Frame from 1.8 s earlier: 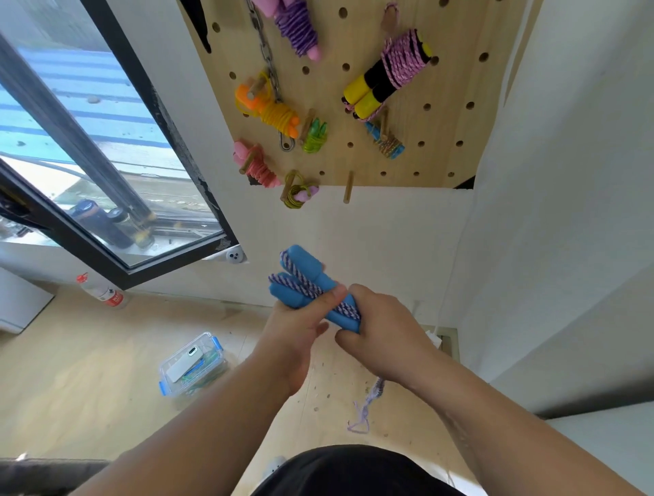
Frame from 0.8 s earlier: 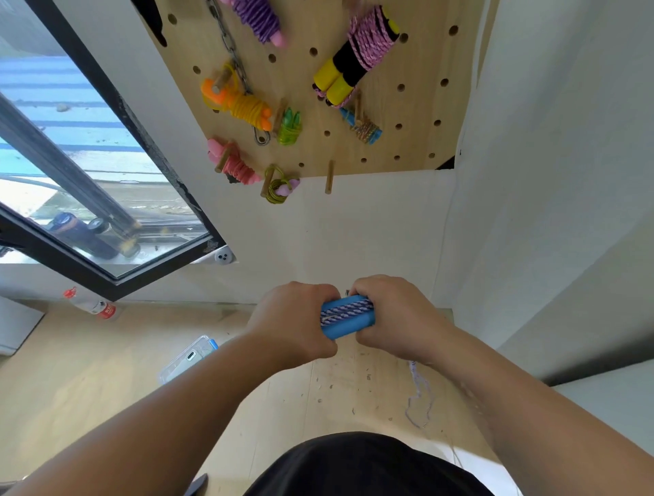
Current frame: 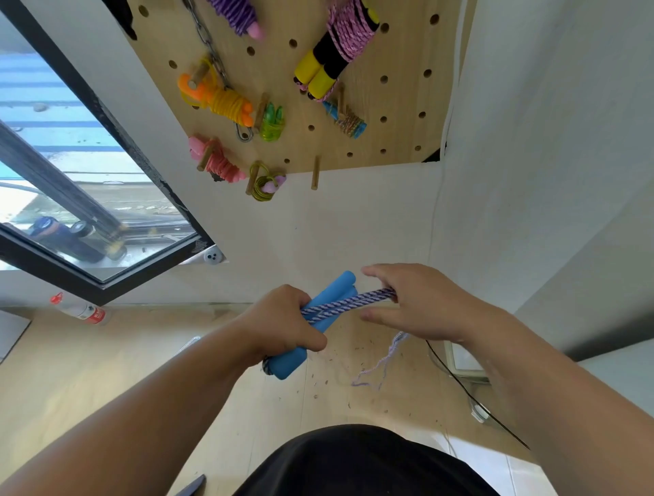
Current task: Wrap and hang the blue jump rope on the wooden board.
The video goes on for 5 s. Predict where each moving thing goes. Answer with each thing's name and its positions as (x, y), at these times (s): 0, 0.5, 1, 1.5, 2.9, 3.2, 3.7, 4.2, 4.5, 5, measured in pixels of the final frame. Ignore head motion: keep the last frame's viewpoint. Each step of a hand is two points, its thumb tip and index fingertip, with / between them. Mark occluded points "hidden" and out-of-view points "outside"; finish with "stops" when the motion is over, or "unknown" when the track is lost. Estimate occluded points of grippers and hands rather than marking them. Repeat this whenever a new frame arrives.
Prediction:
blue-handled jump rope with striped cord: (317, 317) (329, 321) (297, 328) (303, 294) (339, 344) (321, 334) (279, 260) (351, 382) (308, 329) (317, 280)
left hand: (315, 342)/(305, 332) (336, 361)/(330, 344) (292, 355)/(288, 345) (307, 329)/(305, 318) (325, 377)/(327, 361) (314, 357)/(306, 344) (287, 293)/(284, 283) (336, 409)/(335, 393) (315, 350)/(313, 340) (325, 318)/(321, 300)
right hand: (359, 309)/(357, 275) (367, 303)/(377, 316) (349, 310)/(371, 313) (364, 297)/(365, 304) (367, 313)/(369, 318) (323, 303)/(340, 308) (361, 298)/(351, 295) (361, 328)/(370, 334) (309, 302)/(320, 316) (358, 295)/(372, 305)

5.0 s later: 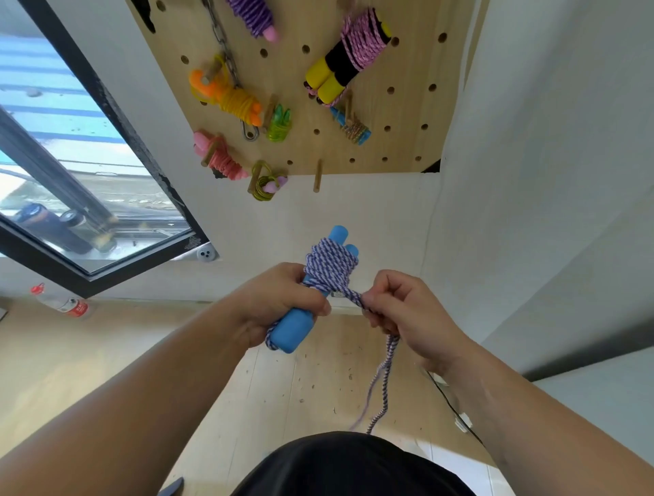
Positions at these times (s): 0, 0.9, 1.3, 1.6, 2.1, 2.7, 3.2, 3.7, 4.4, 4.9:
blue-handled jump rope with striped cord: (321, 278) (341, 265) (347, 242) (340, 234) (345, 230) (348, 328) (326, 270) (340, 248) (327, 311) (336, 252)
left hand: (328, 315)/(323, 297) (310, 259)/(314, 256) (288, 244)/(304, 241) (292, 223)/(301, 229) (301, 222)/(310, 233) (330, 272)/(331, 282) (294, 236)/(295, 248) (300, 225)/(311, 245) (326, 270)/(310, 270) (290, 234)/(297, 250)
right hand: (360, 295)/(373, 305) (358, 247)/(354, 264) (368, 229)/(357, 240) (357, 242)/(347, 244) (362, 261)/(346, 251) (370, 291)/(382, 306) (339, 280)/(335, 295) (369, 310)/(369, 307) (331, 269)/(338, 276) (334, 299)/(317, 270)

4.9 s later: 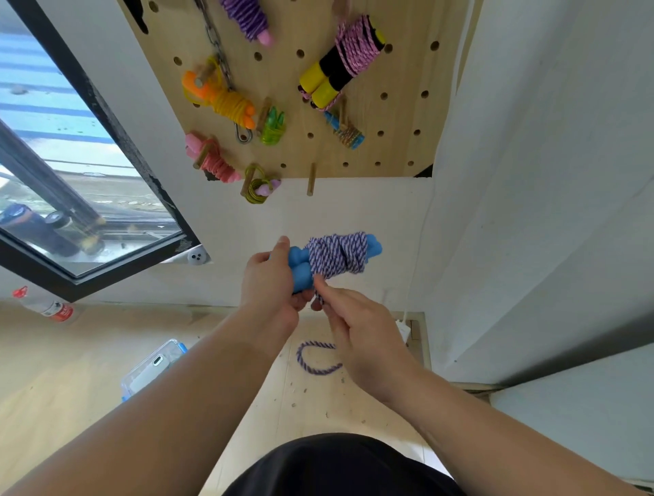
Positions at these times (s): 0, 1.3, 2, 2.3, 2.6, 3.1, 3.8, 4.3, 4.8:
blue-handled jump rope with striped cord: (330, 257) (332, 288) (324, 295) (311, 309) (312, 335) (310, 318) (312, 368) (304, 301) (321, 316)
left hand: (285, 238)/(291, 255) (305, 263)/(303, 282) (324, 260)/(332, 252) (316, 268)/(319, 278) (335, 294)/(336, 299) (349, 300)/(338, 285) (337, 353)/(347, 338) (308, 275)/(326, 276) (322, 288)/(340, 267)
right hand: (328, 304)/(311, 275) (339, 319)/(324, 271) (329, 273)/(326, 285) (343, 293)/(361, 315) (337, 314)/(352, 323) (339, 292)/(331, 293) (388, 269)/(386, 272) (346, 288)/(339, 262) (337, 301)/(347, 313)

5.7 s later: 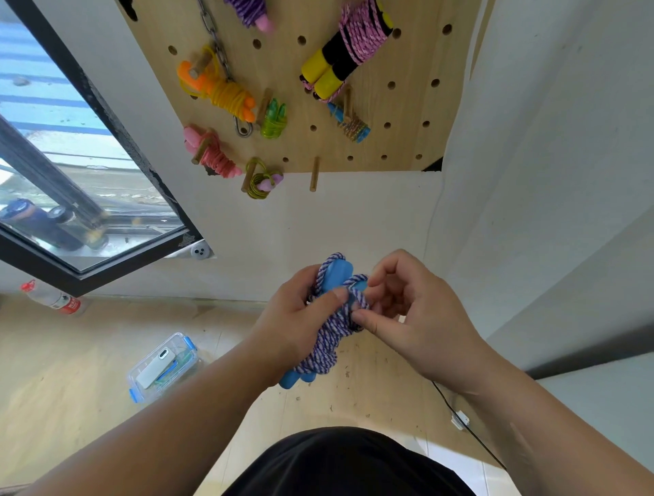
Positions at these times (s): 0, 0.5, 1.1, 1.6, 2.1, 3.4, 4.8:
blue-handled jump rope with striped cord: (327, 326) (329, 317) (319, 315) (319, 338) (329, 318) (317, 315) (276, 244)
left hand: (343, 285)/(343, 274) (369, 331)/(360, 281) (348, 303)/(335, 256) (341, 334)/(345, 287) (349, 343)/(351, 278) (327, 259)/(337, 260) (281, 213)/(282, 221)
right hand: (353, 314)/(370, 290) (358, 312)/(364, 293) (373, 299)/(366, 292) (369, 295)/(360, 296) (352, 295)/(354, 297) (331, 284)/(327, 290) (293, 202)/(292, 210)

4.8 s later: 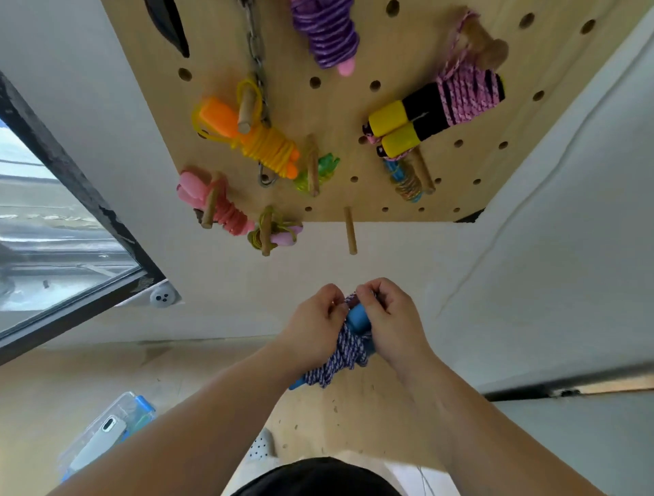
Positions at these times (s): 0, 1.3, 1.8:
blue-handled jump rope with striped cord: (341, 345) (345, 253) (340, 238)
left hand: (340, 300)/(341, 309) (334, 239)/(336, 239) (330, 217)/(331, 221)
right hand: (359, 287)/(358, 298) (362, 233)/(357, 230) (354, 210)/(359, 219)

